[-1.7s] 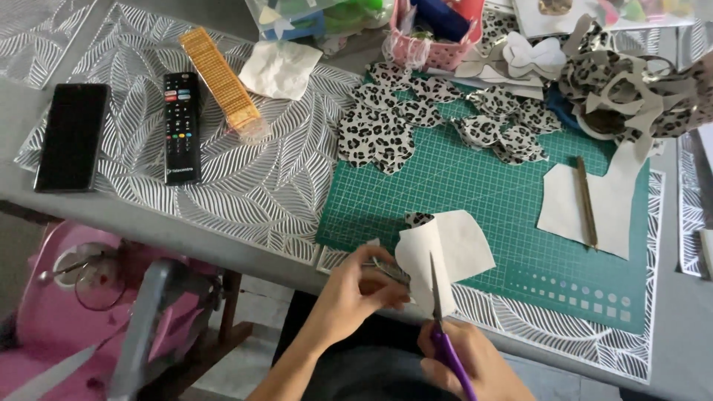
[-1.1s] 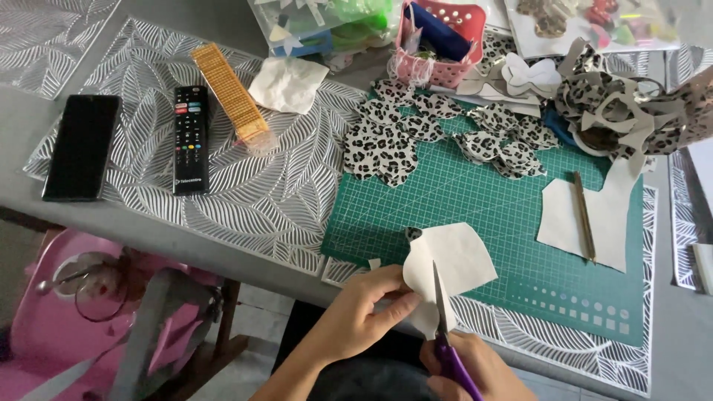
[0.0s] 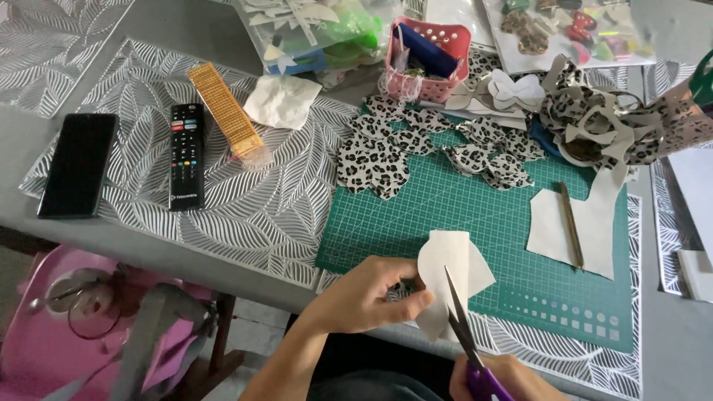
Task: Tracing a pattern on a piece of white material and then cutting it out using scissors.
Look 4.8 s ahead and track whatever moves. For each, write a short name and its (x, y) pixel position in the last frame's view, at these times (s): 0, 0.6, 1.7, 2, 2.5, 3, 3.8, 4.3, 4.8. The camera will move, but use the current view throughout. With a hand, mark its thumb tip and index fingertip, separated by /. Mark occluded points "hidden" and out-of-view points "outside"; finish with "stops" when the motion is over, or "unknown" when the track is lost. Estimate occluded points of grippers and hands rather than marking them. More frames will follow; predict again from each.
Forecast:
purple-handled scissors: (472, 356) (469, 342) (454, 339) (456, 340) (457, 342) (460, 346) (443, 350) (448, 354) (447, 355)
left hand: (431, 297)/(443, 292) (434, 302)/(441, 300) (436, 299)/(431, 306) (435, 298)/(430, 306) (433, 297)/(431, 307) (434, 299)/(431, 308) (434, 299)/(427, 306) (438, 302)/(431, 312) (439, 298)/(432, 301)
right hand: outside (459, 390)/(475, 391) (444, 387)/(445, 378) (446, 389)/(453, 378) (447, 393)/(461, 379) (446, 392)/(464, 384) (421, 382)/(432, 381) (425, 375)/(426, 373) (426, 376)/(431, 378)

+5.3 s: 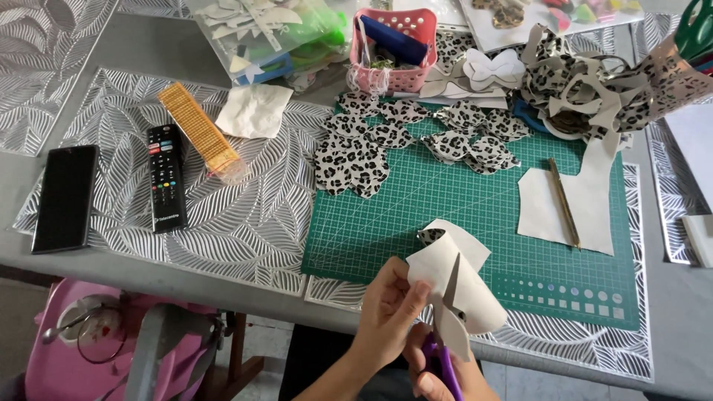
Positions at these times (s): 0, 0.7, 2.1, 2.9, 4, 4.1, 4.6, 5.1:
white-backed leopard-print fabric sheet: (455, 275) (456, 275) (451, 280) (454, 287) (454, 291) (455, 291) (456, 291) (446, 283)
left hand: (424, 285)/(416, 295) (423, 287)/(419, 295) (425, 292)/(418, 311) (426, 294)/(408, 318) (417, 293)/(394, 326) (417, 293)/(394, 327) (416, 295)/(396, 326) (421, 303)/(411, 330)
right hand: (418, 375)/(405, 347) (423, 372)/(413, 368) (425, 381)/(423, 367) (426, 383)/(411, 320) (433, 384)/(420, 296) (436, 384)/(424, 312) (438, 388)/(424, 348) (441, 391)/(449, 375)

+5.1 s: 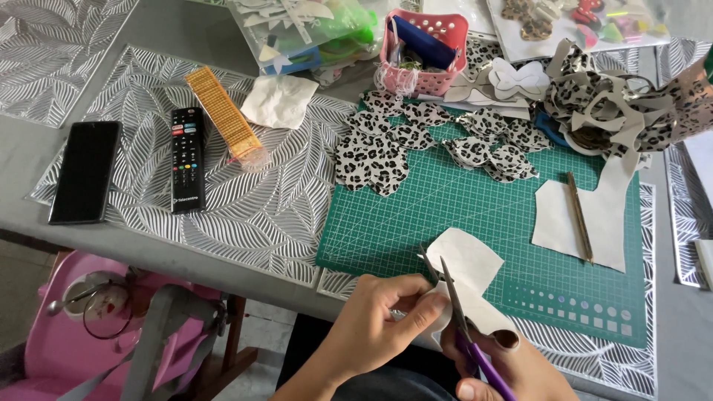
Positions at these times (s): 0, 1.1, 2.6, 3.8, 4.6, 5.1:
purple-handled scissors: (468, 340) (462, 334) (515, 311) (567, 216) (535, 304) (520, 310)
white-backed leopard-print fabric sheet: (468, 284) (469, 279) (456, 270) (449, 265) (430, 289) (433, 283)
small leopard-print bow cutout: hidden (439, 301) (432, 284) (472, 182) stops
left hand: (447, 300)/(433, 327) (442, 293)/(440, 305) (423, 271)/(427, 275) (418, 201)/(415, 186) (400, 310)/(396, 328) (417, 285)/(408, 273)
right hand: (461, 388)/(463, 376) (441, 381)/(461, 374) (454, 323)/(480, 324) (541, 218)/(537, 207) (492, 317)/(506, 322) (471, 323)/(500, 330)

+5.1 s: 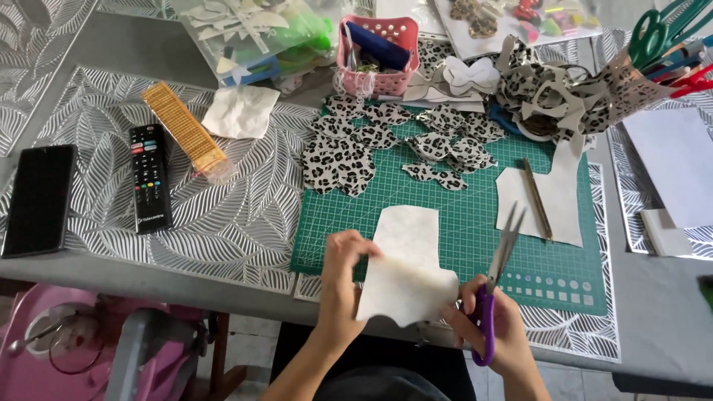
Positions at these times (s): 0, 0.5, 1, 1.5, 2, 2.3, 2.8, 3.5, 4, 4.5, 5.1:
purple-handled scissors: (489, 292) (485, 291) (481, 344) (450, 336) (447, 334) (448, 333) (443, 332) (439, 335) stops
white-backed leopard-print fabric sheet: (405, 275) (399, 251) (404, 244) (416, 251) (421, 252) (422, 252) (415, 255) (412, 254) (411, 259) (409, 260) (406, 262)
left hand: (390, 279)/(380, 268) (411, 287)/(388, 301) (418, 289)/(396, 280) (427, 298)/(401, 289) (430, 301)/(404, 289) (430, 303)/(407, 288) (421, 292)/(401, 279) (421, 297)/(389, 306) (422, 300)/(406, 289) (418, 299)/(416, 289) (416, 301)/(375, 322)
right hand: (445, 310)/(472, 313) (435, 299)/(458, 305) (462, 386)/(457, 367) (436, 381)/(437, 364) (429, 379)/(434, 362) (428, 378)/(441, 365) (425, 375)/(439, 370) (432, 373)/(425, 368) (417, 371)/(417, 363) (416, 373)/(420, 369) (418, 375)/(428, 373)

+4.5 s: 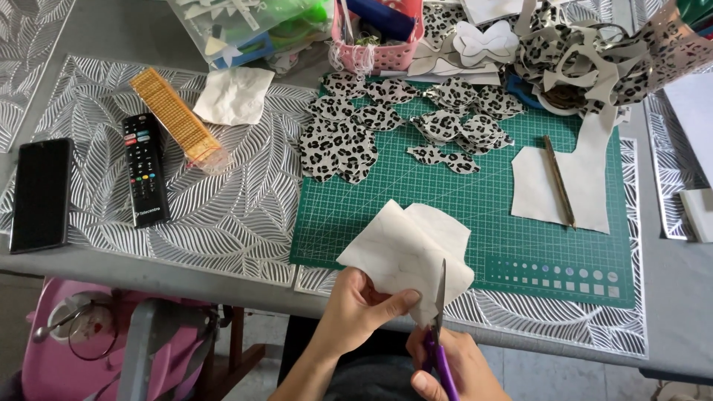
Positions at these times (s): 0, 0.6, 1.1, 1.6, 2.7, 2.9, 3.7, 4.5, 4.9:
white-backed leopard-print fabric sheet: (407, 255) (405, 257) (404, 257) (407, 256) (411, 268) (413, 267) (419, 272) (421, 273) (423, 257)
left hand: (417, 297)/(416, 285) (415, 298)/(372, 320) (407, 296)/(390, 290) (413, 299)/(378, 315) (413, 306)/(383, 313) (413, 306)/(384, 312) (414, 313)/(367, 310) (413, 311)/(422, 229) (408, 283)/(412, 289)
right hand: (414, 375)/(421, 366) (415, 379)/(429, 372) (410, 380)/(431, 379) (412, 379)/(424, 371) (419, 387)/(440, 383) (420, 388)/(439, 381) (429, 390)/(455, 382) (441, 385)/(467, 376) (429, 375)/(443, 369)

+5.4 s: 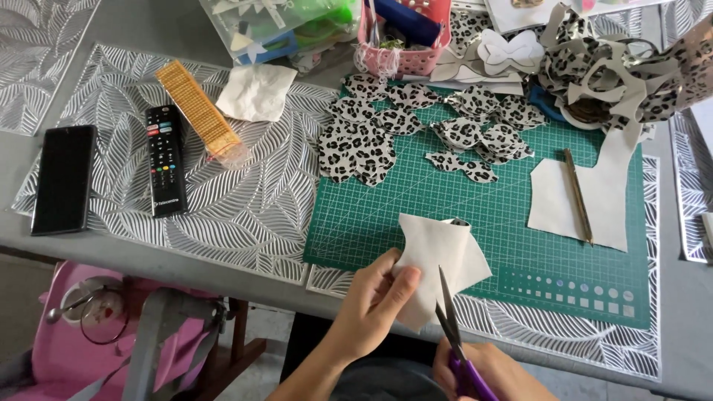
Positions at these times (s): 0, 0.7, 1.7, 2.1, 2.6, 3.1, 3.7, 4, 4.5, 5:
purple-handled scissors: (457, 350) (449, 337) (452, 336) (453, 336) (450, 337) (454, 338) stops
white-backed leopard-print fabric sheet: (440, 264) (447, 267) (447, 270) (449, 271) (448, 278) (451, 278) (452, 280) (463, 277) stops
left hand: (417, 277)/(405, 296) (424, 287)/(407, 305) (424, 288)/(416, 304) (426, 289)/(410, 307) (434, 299)/(422, 315) (436, 298)/(427, 314) (435, 280)/(439, 277) (437, 283)/(449, 279) (440, 290)/(448, 283) (434, 288)/(447, 275)
right hand: (439, 400)/(459, 392) (441, 388)/(452, 378) (434, 387)/(463, 379) (434, 386)/(462, 378) (425, 375)/(425, 370) (425, 371)/(433, 367) (429, 375)/(435, 370) (433, 367)/(430, 358) (435, 364)/(426, 355) (432, 365)/(437, 365)

